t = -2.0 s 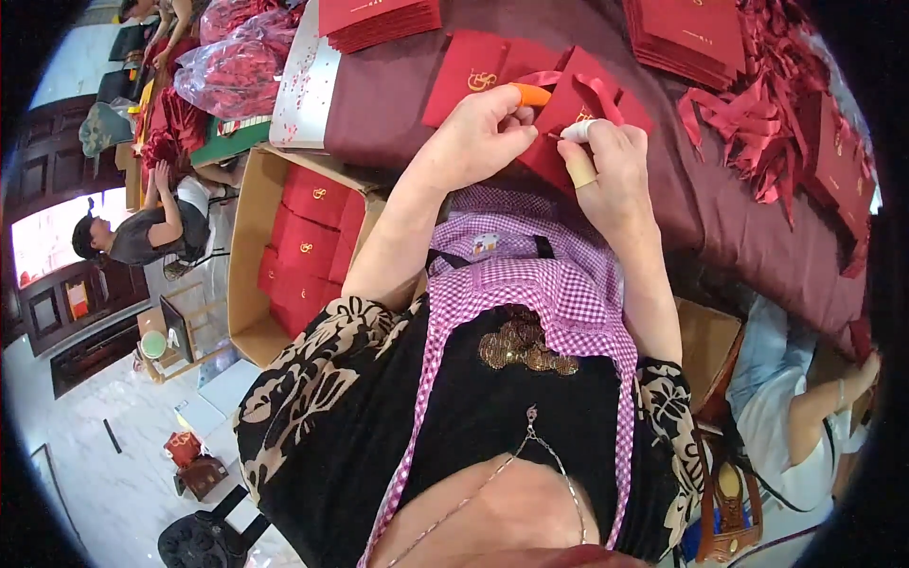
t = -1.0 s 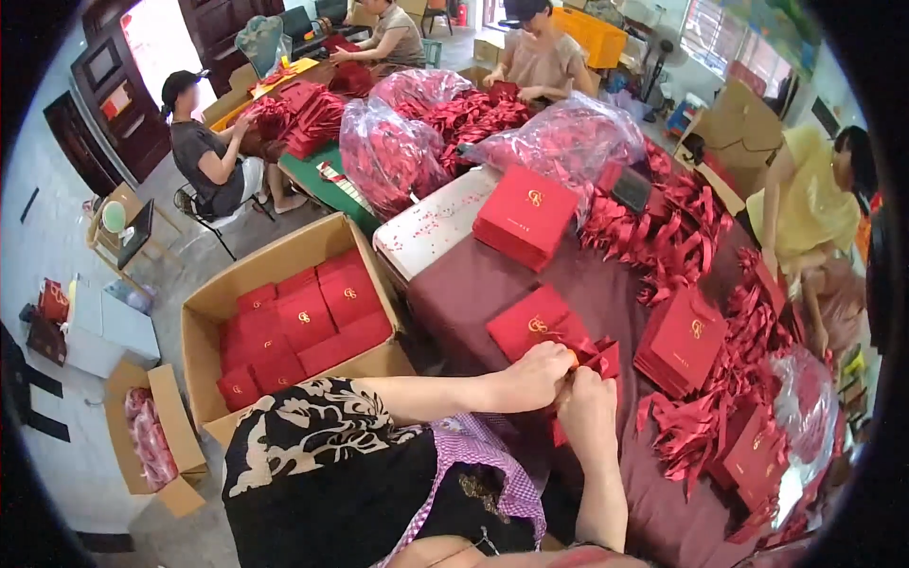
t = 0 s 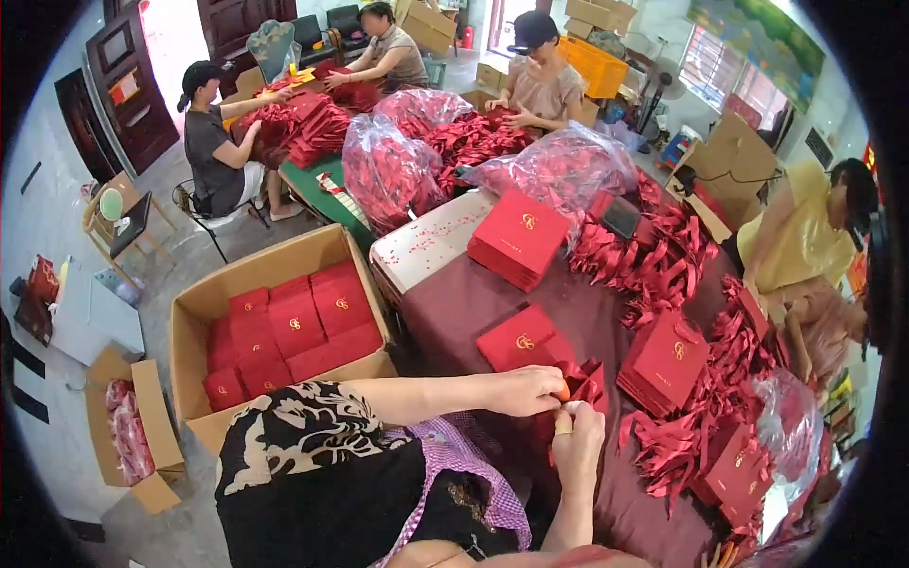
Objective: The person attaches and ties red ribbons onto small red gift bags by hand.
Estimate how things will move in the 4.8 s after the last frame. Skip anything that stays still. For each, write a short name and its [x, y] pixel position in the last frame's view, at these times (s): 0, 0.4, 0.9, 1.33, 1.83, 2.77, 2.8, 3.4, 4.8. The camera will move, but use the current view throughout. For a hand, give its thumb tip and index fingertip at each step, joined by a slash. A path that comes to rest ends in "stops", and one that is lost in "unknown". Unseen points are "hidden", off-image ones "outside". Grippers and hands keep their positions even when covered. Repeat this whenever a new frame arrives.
red gift bag with gold logo: [575, 400] [571, 407] [550, 447] [537, 464] [570, 441] [553, 434] [554, 433] [597, 409] [540, 404]
red satin ribbon: [587, 381] [584, 383] [567, 418] [549, 451] [576, 392] [578, 402] [579, 401] [605, 357] [563, 335]
left hand: [556, 407]/[562, 399] [548, 410]/[554, 404] [550, 419]/[554, 416] [538, 417]/[541, 415] [535, 337]/[540, 327] [552, 391]/[558, 398] [552, 388]/[559, 395] [558, 359]/[563, 364] [546, 377]/[545, 353]
right hand: [562, 412]/[569, 410] [559, 417]/[567, 416] [573, 417]/[581, 394] [557, 431]/[562, 428] [592, 415]/[597, 419] [621, 398]/[614, 412] [626, 402]/[618, 413] [586, 449]/[607, 427] [619, 455]/[616, 435]

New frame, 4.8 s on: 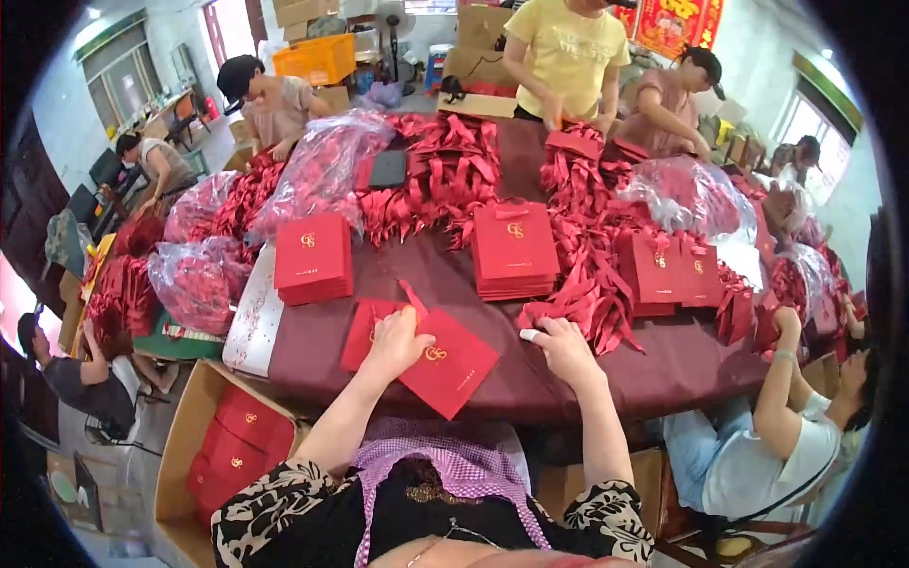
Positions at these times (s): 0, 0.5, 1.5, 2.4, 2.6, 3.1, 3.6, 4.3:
red gift bag with gold logo: [443, 362] [441, 350] [449, 357] [452, 351] [451, 356] [455, 360] [455, 379] [444, 372]
red satin ribbon: [537, 315] [535, 313] [505, 318] [524, 333] [524, 339] [530, 324] [535, 337] [537, 342]
left hand: [429, 339]/[410, 322] [423, 320]/[410, 314] [428, 327]/[424, 320] [434, 330]/[432, 321] [433, 335]/[433, 325] [437, 331]/[439, 314] [435, 345]/[438, 334] [437, 337]/[442, 326]
right hand: [547, 343]/[528, 332] [537, 333]/[536, 326] [507, 324]/[506, 312] [461, 333]/[466, 325] [459, 334]/[464, 328] [461, 327]/[467, 326] [454, 334]/[460, 331] [455, 342]/[462, 334]

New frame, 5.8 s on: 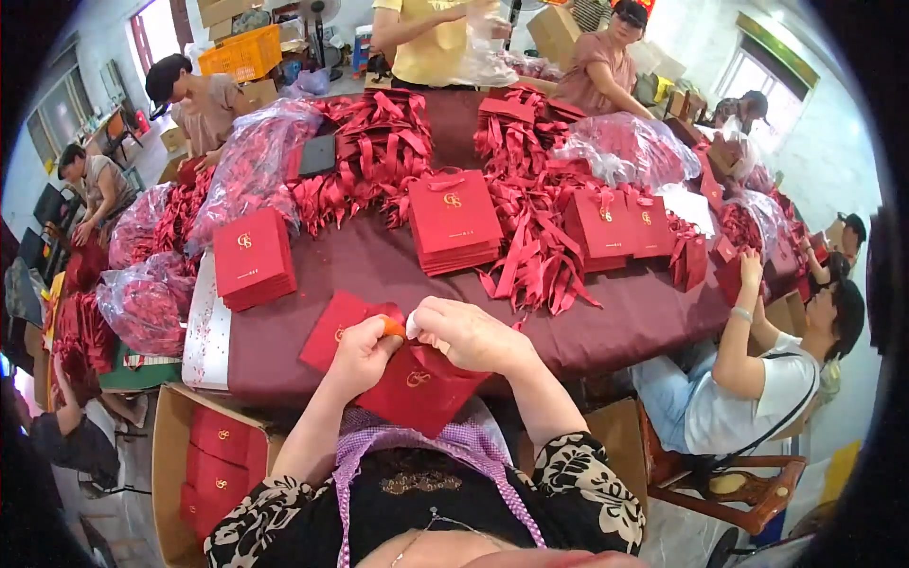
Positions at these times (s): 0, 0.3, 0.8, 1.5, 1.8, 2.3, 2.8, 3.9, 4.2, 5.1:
red gift bag with gold logo: [423, 386] [425, 390] [418, 396] [413, 383] [410, 400] [423, 367] [408, 336] [407, 324] [411, 321] [412, 311]
red satin ribbon: hidden hidden hidden hidden [404, 327] [408, 310] [376, 293] [370, 284] [375, 288] [376, 291]
red satin ribbon: [462, 369] [463, 376] [461, 398] [424, 360] [396, 340] [440, 359] [420, 344] [429, 284] [413, 303] [411, 301]
left hand: [396, 338]/[399, 333] [401, 342]/[405, 338] [405, 351]/[411, 346] [407, 334]/[408, 330] [376, 313]/[382, 317] [393, 345]/[384, 331] [371, 324]/[360, 323] [367, 324]/[364, 318] [374, 336]/[373, 321] [386, 343]/[382, 329]
right hand: [430, 342]/[423, 332] [429, 346]/[424, 335] [432, 362]/[425, 347] [434, 344]/[427, 334] [434, 358]/[428, 350] [439, 322]/[432, 312] [440, 370]/[449, 346] [460, 321]/[457, 311] [412, 346]/[413, 335] [407, 340]/[412, 337]

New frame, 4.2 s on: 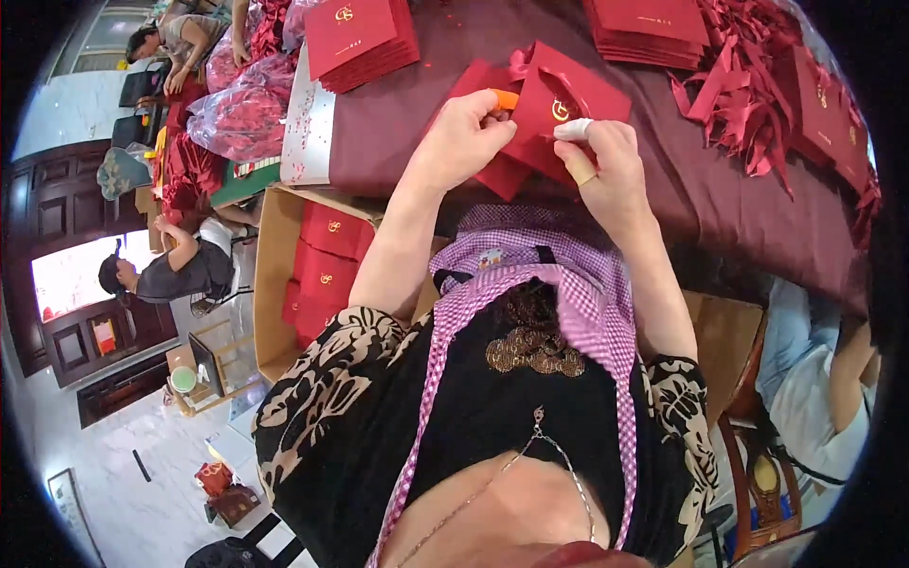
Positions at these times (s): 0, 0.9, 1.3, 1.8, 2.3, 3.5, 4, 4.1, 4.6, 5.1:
red gift bag with gold logo: [565, 114] [570, 101] [574, 93] [571, 102] [581, 100] [596, 192] [563, 168] [566, 166] outside [639, 16]
red satin ribbon: [571, 91] [569, 87] [567, 87] [574, 84] [582, 86] [552, 110] [568, 99] [566, 102] hidden hidden
left hand: [513, 124]/[514, 105] [527, 137]/[524, 117] [527, 131]/[536, 114] [529, 127]/[534, 113] [538, 137]/[535, 128] [448, 77]/[450, 57] [529, 104]/[517, 61] [526, 102]/[515, 61] outside outside
right hand: [563, 148]/[565, 133] [557, 138]/[564, 136] [552, 144]/[560, 141] [568, 136]/[573, 132] [565, 147]/[571, 141] [606, 143]/[609, 142] [644, 105]/[644, 81] [641, 131]/[648, 91] outside outside

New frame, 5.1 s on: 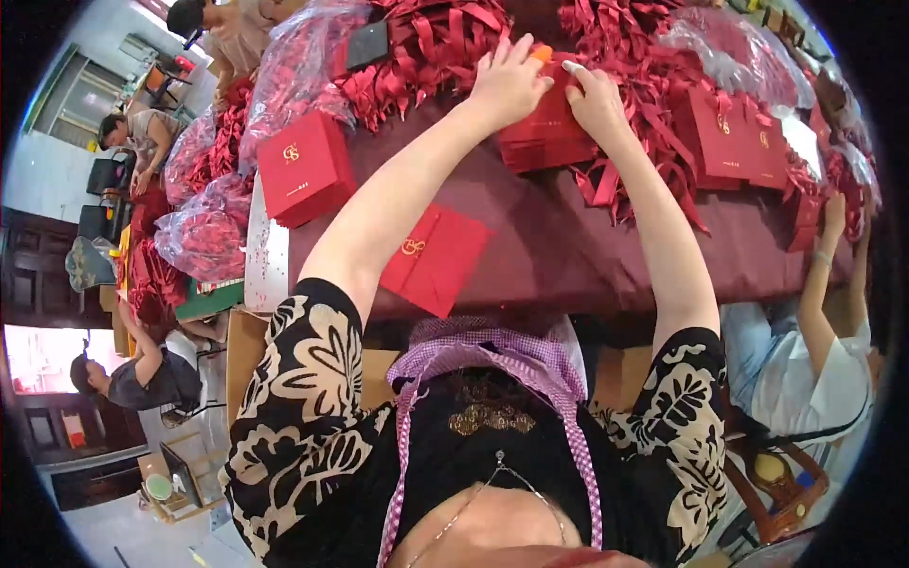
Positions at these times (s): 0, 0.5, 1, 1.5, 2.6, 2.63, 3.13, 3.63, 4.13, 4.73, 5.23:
red gift bag with gold logo: [547, 111] [543, 118] [552, 102] [542, 91] stops
red gift bag with gold logo: [433, 256] [433, 256] [433, 256] [429, 252] [475, 255] [475, 256] [471, 258] [469, 260] [467, 263] stops
red satin ribbon: hidden [615, 132] [603, 194] [605, 184] [577, 190] [576, 191] [570, 193] stops
left hand: [545, 82]/[536, 52] [552, 110]/[541, 77] [541, 78]/[535, 48] [398, 204]/[381, 204] [456, 221]/[453, 208] [457, 221]/[454, 209] [450, 230]/[454, 209] [452, 232]/[456, 212] [451, 235]/[455, 214] stops
right hand: [570, 84]/[566, 62] [584, 170]/[586, 156] [585, 241]/[587, 230] [549, 226]/[556, 204] [491, 233]/[490, 225] [489, 232]/[489, 224] [483, 230]/[484, 223] [478, 229]/[482, 227] stops

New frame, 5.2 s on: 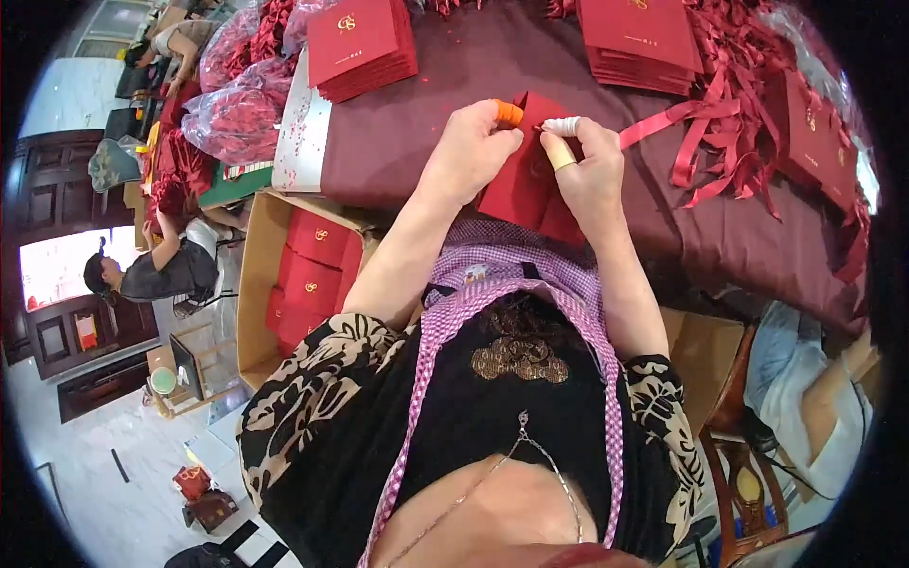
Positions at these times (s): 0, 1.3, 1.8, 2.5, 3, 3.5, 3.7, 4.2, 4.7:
red gift bag with gold logo: [534, 170] [559, 185] [546, 166] [538, 176] [549, 178] [535, 176] [537, 161] [559, 148] [554, 138]
red satin ribbon: [649, 126] [676, 120] [678, 111] [494, 88] [559, 126] [597, 132] [599, 125] [599, 104] [565, 116]
left hand: [518, 133]/[522, 118] [532, 133]/[539, 120] [517, 117]/[521, 108] [438, 70]/[448, 66] [506, 146]/[494, 138] [488, 138]/[478, 136] [488, 131]/[479, 133] [503, 145]/[513, 128] [503, 151]/[512, 129]
right hand: [546, 136]/[553, 131] [558, 141]/[565, 132] [586, 109]/[589, 106] [578, 122]/[579, 115] [588, 109]/[582, 91] [655, 143]/[657, 131] [679, 144]/[669, 128] [605, 163]/[609, 147] [544, 170]/[547, 159]

